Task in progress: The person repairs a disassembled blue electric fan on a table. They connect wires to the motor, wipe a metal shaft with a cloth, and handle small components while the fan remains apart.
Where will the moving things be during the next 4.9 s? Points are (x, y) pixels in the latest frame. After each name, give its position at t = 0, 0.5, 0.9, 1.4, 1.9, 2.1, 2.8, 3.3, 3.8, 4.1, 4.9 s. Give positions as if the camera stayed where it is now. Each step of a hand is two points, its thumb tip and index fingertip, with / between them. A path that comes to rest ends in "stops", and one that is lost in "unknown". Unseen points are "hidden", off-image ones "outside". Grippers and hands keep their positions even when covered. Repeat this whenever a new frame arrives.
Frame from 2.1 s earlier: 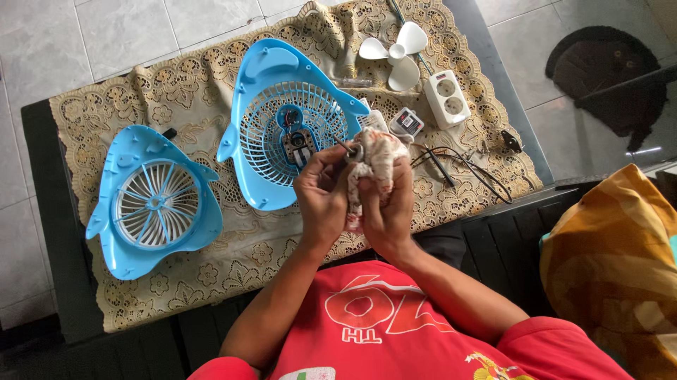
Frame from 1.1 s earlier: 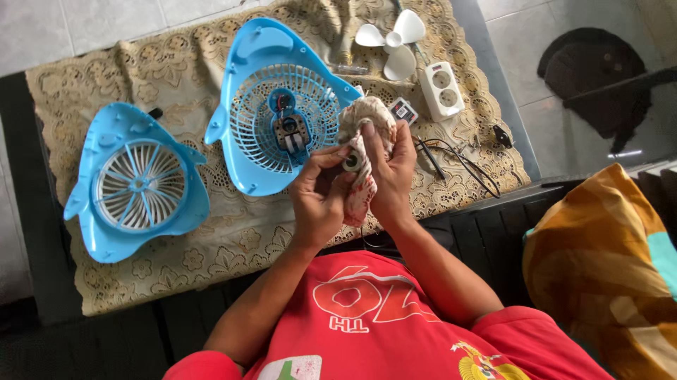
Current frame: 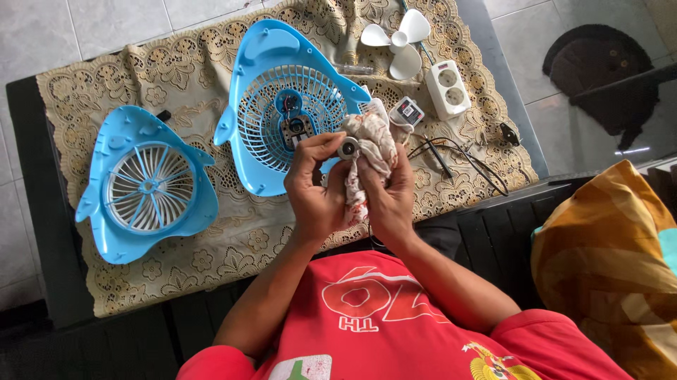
metal motor rotor with shaft: (348, 149) (355, 161) (351, 152) (348, 149) (364, 159) (362, 155) (361, 160) (347, 152) (356, 154) (363, 154) (360, 158)
white cloth with red pattern: (369, 153) (368, 147) (375, 147) (370, 147) (378, 138) (377, 140) (372, 139) (376, 146) (376, 152) (385, 153) (385, 157)
left hand: (345, 160)/(340, 141) (353, 171)/(348, 155) (353, 165)/(344, 150) (348, 163)/(337, 149) (361, 171)/(353, 152) (359, 167)/(350, 147) (357, 174)/(352, 152) (350, 165)/(342, 150) (355, 168)/(347, 145) (363, 170)/(353, 148) (358, 174)/(349, 145)
right hand: (363, 164)/(371, 144) (372, 138)/(373, 126) (372, 155)/(383, 137) (368, 150)/(374, 128) (376, 134)/(384, 125) (380, 145)/(387, 126) (371, 131)/(375, 117) (365, 148)/(379, 154) (378, 151)/(383, 139) (385, 156)/(395, 137) (372, 170)/(388, 137)

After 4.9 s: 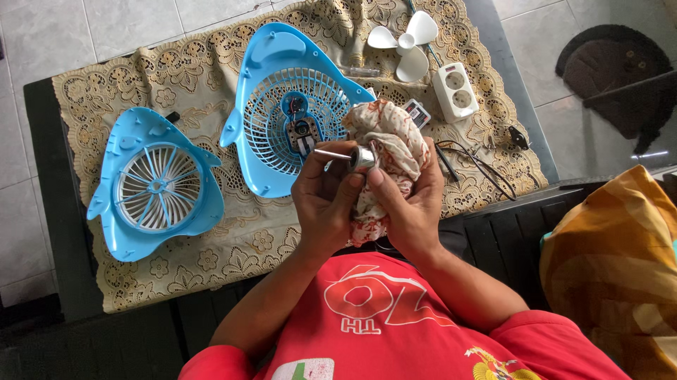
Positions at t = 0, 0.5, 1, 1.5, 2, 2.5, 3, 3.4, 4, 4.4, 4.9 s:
metal motor rotor with shaft: (362, 159) (363, 165) (364, 167) (359, 164) (363, 173) (361, 170) (364, 167) (355, 157) (356, 170) (351, 160) (351, 158)
white cloth with red pattern: (387, 158) (388, 155) (389, 157) (384, 159) (377, 157) (371, 185) (388, 161) (391, 168) (366, 172) (371, 171) (367, 175)
left hand: (360, 175)/(351, 146) (360, 183)/(353, 150) (361, 182)/(355, 157) (356, 178)/(349, 149) (357, 184)/(353, 156) (354, 178)/(353, 159) (369, 188)/(360, 151) (355, 175)/(343, 143) (351, 181)/(349, 156) (351, 176)/(340, 148) (352, 174)/(340, 149)
right hand: (374, 172)/(391, 138) (382, 163)/(394, 127) (374, 175)/(391, 129) (365, 181)/(385, 131) (393, 143)/(388, 123) (377, 177)/(373, 143) (380, 172)/(389, 164) (385, 194)/(382, 172) (376, 160)/(371, 139) (359, 179)/(364, 152) (366, 165)/(372, 137)

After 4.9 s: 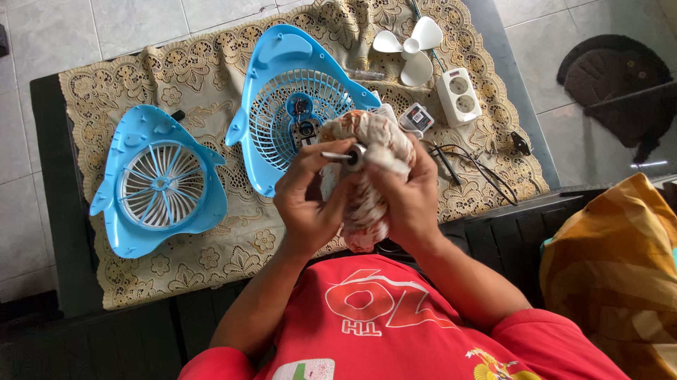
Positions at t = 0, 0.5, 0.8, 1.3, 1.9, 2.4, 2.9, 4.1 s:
metal motor rotor with shaft: (354, 157) (361, 170) (347, 157) (367, 171) (364, 175) (355, 157) (362, 167) (348, 152)
left hand: (355, 173)/(344, 147) (362, 183)/(352, 166) (351, 173)/(339, 160) (368, 184)/(358, 169) (365, 189)/(353, 177) (350, 174)/(337, 158) (355, 183)/(346, 167) (333, 158)/(336, 149)
right hand: (369, 164)/(376, 136) (380, 152)/(379, 132) (360, 166)/(365, 141) (385, 140)/(376, 135) (385, 148)/(375, 143) (371, 168)/(372, 145) (382, 137)/(375, 128) (362, 164)/(365, 139)

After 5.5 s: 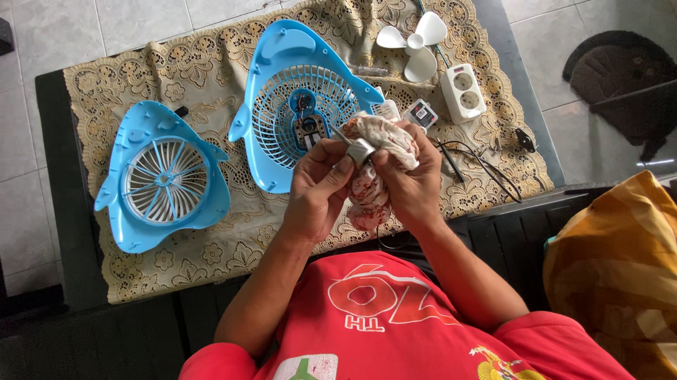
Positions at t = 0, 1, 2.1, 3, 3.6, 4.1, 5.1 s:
metal motor rotor with shaft: (360, 152) (356, 144) (352, 139) (366, 157) (371, 160) (364, 155) (339, 136)
white cloth with red pattern: (379, 164) (366, 155) (364, 177) (370, 192) (377, 180) (369, 189) (357, 178)
left hand: (345, 163)/(343, 149) (355, 163)/(321, 123) (344, 152)/(324, 131) (368, 174)/(360, 141) (355, 177)/(362, 162) (348, 167)/(350, 148) (340, 150)/(328, 126)
right hand: (376, 150)/(380, 144) (366, 164)/(361, 137) (366, 184)/(361, 146) (380, 163)/(368, 148) (376, 158)/(381, 160) (379, 165)/(373, 149) (359, 166)/(360, 157)

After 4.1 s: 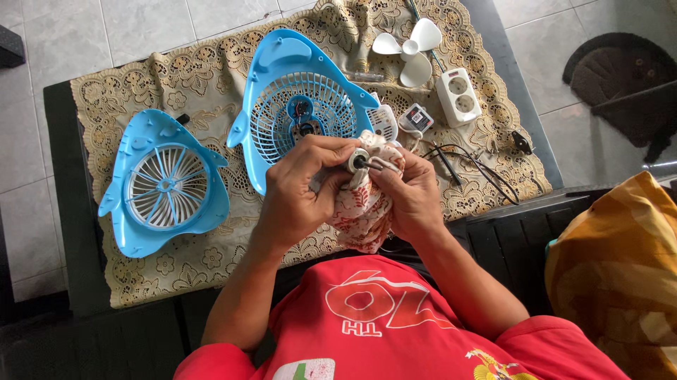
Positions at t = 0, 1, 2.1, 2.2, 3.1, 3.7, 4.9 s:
metal motor rotor with shaft: (359, 160) (335, 142) (349, 159) (347, 155) (355, 152) (341, 158) (347, 163)
white cloth with red pattern: (366, 193) (353, 183) (367, 189) (367, 190) (361, 200) (353, 198) (358, 210)
left hand: (344, 171)/(345, 153) (336, 155)/(325, 132) (352, 174)/(356, 154) (352, 168)/(357, 147) (353, 167)/(356, 137) (349, 154)/(334, 167) (352, 179)/(352, 148)
right hand: (375, 170)/(369, 154) (355, 171)/(356, 162) (367, 132)/(364, 146) (372, 139)/(368, 148) (369, 156)/(368, 151) (359, 172)/(364, 171) (361, 161)/(347, 157)

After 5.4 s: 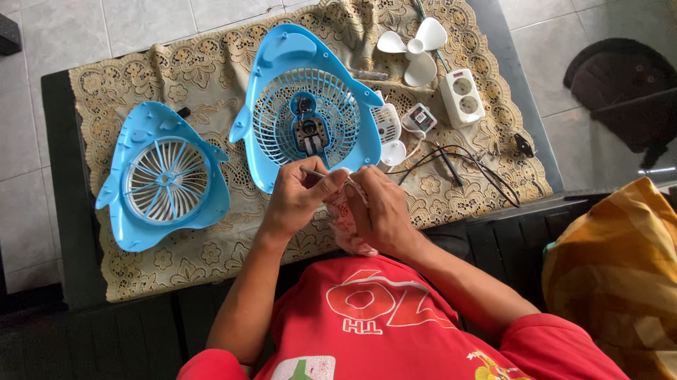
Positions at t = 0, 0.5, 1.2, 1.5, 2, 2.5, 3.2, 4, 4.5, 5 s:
metal motor rotor with shaft: (337, 178) (341, 180) (351, 179) (355, 167) (371, 169) (374, 177) (378, 166) (367, 168) stops
white cloth with red pattern: (347, 216) (355, 220) (384, 176) (383, 191) (390, 193) (389, 195) (385, 192) (380, 196) stops
left hand: (346, 173)/(331, 189) (346, 197)/(345, 165) (349, 190)/(355, 171) (351, 170)/(359, 162) (368, 181)/(370, 164) (367, 183)/(376, 167) (374, 157)/(382, 184) (365, 145)/(356, 185) (373, 177)/(368, 155) (363, 156)/(357, 181)
right hand: (350, 189)/(354, 187) (362, 176)/(344, 175) (410, 152)/(399, 139) (384, 180)/(389, 164) (391, 178)/(389, 160) (389, 174)/(389, 168) (396, 165)/(397, 161) (380, 163)/(385, 164) (381, 155)/(390, 171) (379, 159)/(382, 162)

